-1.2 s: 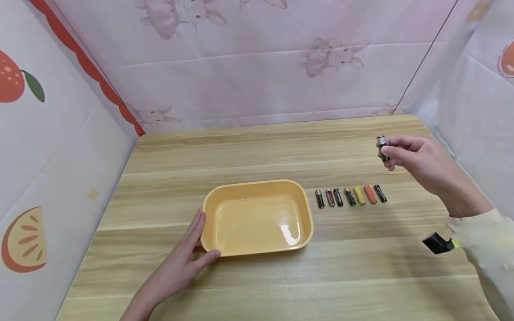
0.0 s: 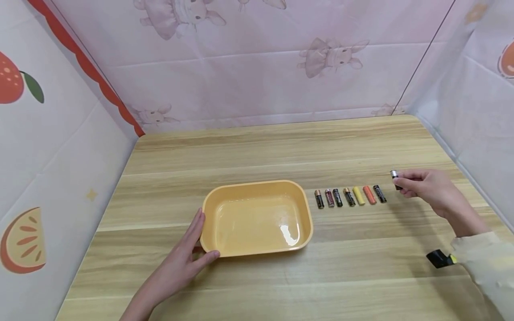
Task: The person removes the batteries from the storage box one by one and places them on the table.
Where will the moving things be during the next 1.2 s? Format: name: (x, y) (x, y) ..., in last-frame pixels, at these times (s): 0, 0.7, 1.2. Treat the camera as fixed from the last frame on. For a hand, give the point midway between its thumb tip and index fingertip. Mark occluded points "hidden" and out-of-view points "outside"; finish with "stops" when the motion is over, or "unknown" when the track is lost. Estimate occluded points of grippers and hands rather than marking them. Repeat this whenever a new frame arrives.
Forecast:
black and silver battery: (396, 180) (391, 191) (388, 192)
right hand: (386, 181) (384, 192) (382, 192)

